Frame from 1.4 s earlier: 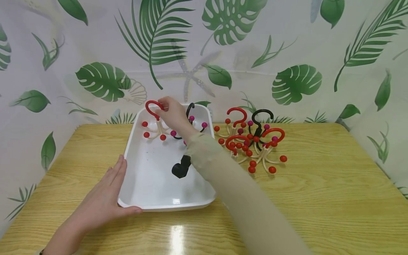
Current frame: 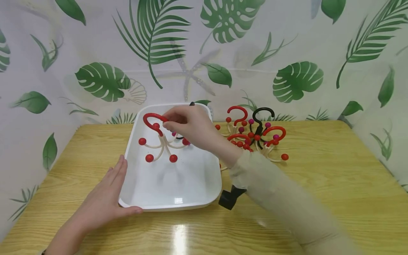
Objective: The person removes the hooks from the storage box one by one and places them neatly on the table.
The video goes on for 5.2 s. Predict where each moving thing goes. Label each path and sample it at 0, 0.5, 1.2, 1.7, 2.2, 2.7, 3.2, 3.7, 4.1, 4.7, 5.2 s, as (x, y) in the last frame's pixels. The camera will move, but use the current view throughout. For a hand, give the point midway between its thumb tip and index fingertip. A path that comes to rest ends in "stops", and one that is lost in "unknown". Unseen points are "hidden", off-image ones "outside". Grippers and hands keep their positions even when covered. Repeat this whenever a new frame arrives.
beige multi-arm hanger with red hook and red balls: (163, 140) (193, 152) (235, 171) (249, 175) (247, 180) stops
right hand: (173, 124) (210, 137) (253, 155) (263, 159) (259, 163) (257, 165) (258, 167) (259, 165) (259, 163) (259, 161) (253, 159)

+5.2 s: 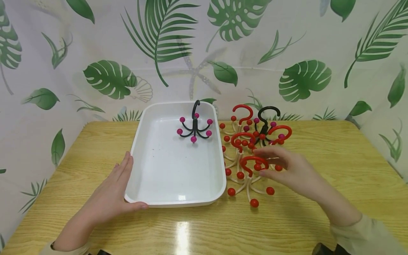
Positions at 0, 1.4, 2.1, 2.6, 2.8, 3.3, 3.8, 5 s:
black multi-arm hanger with magenta balls: (195, 123) (195, 123) (195, 123) (194, 124) (194, 126) (191, 133) (197, 137) (284, 177)
right hand: (258, 158) (200, 92) (198, 105) (199, 110) (199, 112) (198, 113) (204, 110) (309, 141)

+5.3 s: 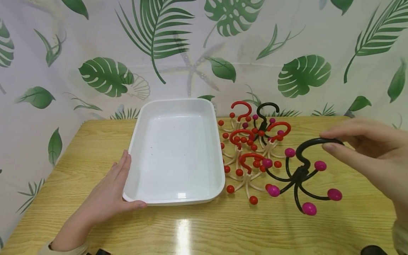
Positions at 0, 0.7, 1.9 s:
black multi-arm hanger with magenta balls: (300, 174) (295, 168) (285, 173)
right hand: (322, 140) (309, 142) (296, 150)

